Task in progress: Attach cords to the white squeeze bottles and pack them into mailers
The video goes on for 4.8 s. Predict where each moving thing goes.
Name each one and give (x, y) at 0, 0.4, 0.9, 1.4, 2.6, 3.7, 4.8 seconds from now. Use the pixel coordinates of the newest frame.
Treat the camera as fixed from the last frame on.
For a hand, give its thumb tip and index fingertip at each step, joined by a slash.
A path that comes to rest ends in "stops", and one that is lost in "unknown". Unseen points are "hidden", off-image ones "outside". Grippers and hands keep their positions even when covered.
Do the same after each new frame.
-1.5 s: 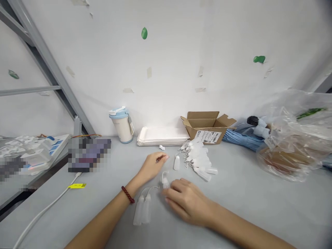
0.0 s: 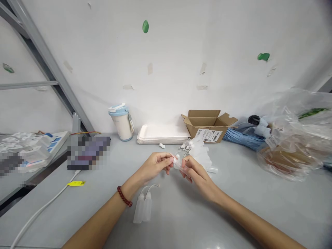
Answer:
white squeeze bottle with cord: (178, 165) (180, 166) (181, 165) (181, 166) (180, 168) (180, 172) (180, 165)
small white bottle cap: (174, 160) (174, 159) (174, 157) (174, 160) (173, 163) (174, 166) hidden
left hand: (175, 158)/(178, 163) (176, 157)/(176, 160) (177, 159)/(179, 166) (176, 161)/(178, 160) (174, 159)/(173, 170) (175, 165)/(172, 173) (177, 159)/(170, 176)
right hand: (185, 167)/(185, 170) (183, 164)/(184, 165) (184, 162)/(185, 164) (184, 161)/(183, 163) (182, 162)/(182, 165) (179, 165)/(183, 169) (183, 165)/(178, 166)

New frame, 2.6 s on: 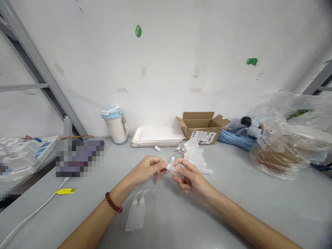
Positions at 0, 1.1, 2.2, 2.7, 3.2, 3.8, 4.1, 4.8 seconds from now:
white squeeze bottle with cord: (140, 214) (140, 214) (140, 214) (140, 214) (140, 214) (140, 214) (140, 213) (150, 201)
small white bottle cap: (158, 149) (158, 149) (158, 149) (158, 149) (158, 150) (156, 155) (155, 157) (159, 161)
left hand: (168, 162)/(168, 173) (169, 168)/(166, 177) (171, 162)/(165, 179) (174, 168)/(169, 178) (156, 155)/(161, 150) (155, 157)/(162, 154) (154, 157)/(160, 156) (160, 161)/(163, 159)
right hand: (176, 165)/(176, 168) (173, 168)/(177, 172) (177, 168)/(172, 169) (178, 164)/(183, 179) (181, 163)/(176, 160) (155, 226)/(149, 206) outside/(137, 225) (148, 236)/(151, 220)

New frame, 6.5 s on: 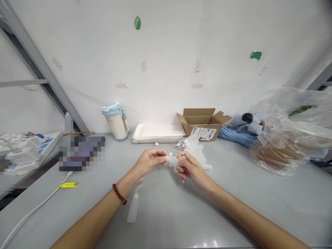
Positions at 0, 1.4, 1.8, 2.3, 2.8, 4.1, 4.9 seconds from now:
left hand: (168, 158)/(168, 157) (171, 163)/(171, 160) (169, 157)/(172, 160) (171, 157)/(169, 168) stops
right hand: (179, 157)/(179, 159) (175, 160)/(173, 159) (177, 156)/(180, 168) (177, 158)/(175, 163) (178, 157)/(175, 159) (178, 158)/(174, 159) (179, 156)/(179, 164)

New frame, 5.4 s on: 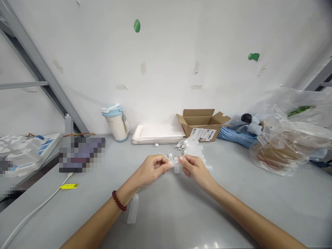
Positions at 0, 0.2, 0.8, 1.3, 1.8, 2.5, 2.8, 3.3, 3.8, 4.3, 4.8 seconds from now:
white squeeze bottle with cord: (176, 163) (176, 163) (183, 159) (181, 160) (179, 161) (179, 161) (179, 161) (179, 161) (179, 161) hidden hidden
white squeeze bottle with cord: (133, 210) (133, 210) (133, 210) (133, 210) (133, 207) (163, 163) (165, 162) (166, 166) (166, 162) (165, 163) (163, 164)
small white bottle cap: (157, 145) (157, 145) (157, 145) (152, 147) (148, 149) (161, 155) (159, 156) (162, 159) (164, 157) (164, 156) (163, 155)
left hand: (173, 164)/(170, 169) (172, 165)/(171, 169) (155, 153)/(159, 149) (153, 151)/(159, 149) (153, 151)/(153, 149) (162, 154)/(162, 153) (162, 153)/(161, 152) (164, 153)/(162, 154) (166, 155)/(166, 154) stops
right hand: (179, 156)/(187, 168) (178, 156)/(187, 168) (182, 156)/(178, 148) (182, 157)/(179, 149) (135, 238)/(127, 214) (165, 174)/(160, 174) (167, 173)/(162, 172) (166, 175)/(161, 174) (167, 171)/(163, 172) (167, 168)/(167, 171) (165, 166)/(169, 165)

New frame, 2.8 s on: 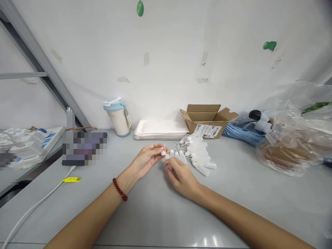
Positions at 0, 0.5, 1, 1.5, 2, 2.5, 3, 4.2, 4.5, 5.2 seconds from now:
left hand: (165, 149)/(164, 148) (167, 150)/(165, 151) (169, 152)/(168, 150) (169, 153)/(171, 153) (168, 152)/(169, 151) (168, 153)/(167, 151) (167, 151)/(168, 149) (166, 150)/(165, 144) (168, 147)/(165, 156) (167, 151)/(168, 154)
right hand: (170, 169)/(164, 169) (169, 171)/(164, 171) (170, 168)/(166, 168) (170, 165)/(169, 168) (168, 162)/(172, 162) (165, 167)/(171, 161) (165, 165)/(171, 159) (168, 160)/(169, 158) (170, 157)/(169, 157) (174, 155)/(172, 159)

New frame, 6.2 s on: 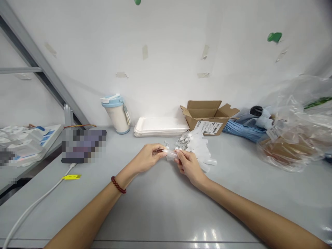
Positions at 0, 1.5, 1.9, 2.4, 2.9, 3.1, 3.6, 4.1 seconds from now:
white squeeze bottle with cord: (172, 154) (177, 155) (183, 146) (185, 144) (181, 147) stops
small white bottle cap: (165, 151) hidden (178, 146) (180, 145) (177, 148) stops
left hand: (168, 153)/(170, 154) (176, 155)/(170, 166) (170, 147)/(173, 155) stops
right hand: (175, 149)/(177, 160) (181, 152)/(180, 159) (188, 145)/(184, 145) (190, 143)/(186, 142) (188, 147)/(183, 146) stops

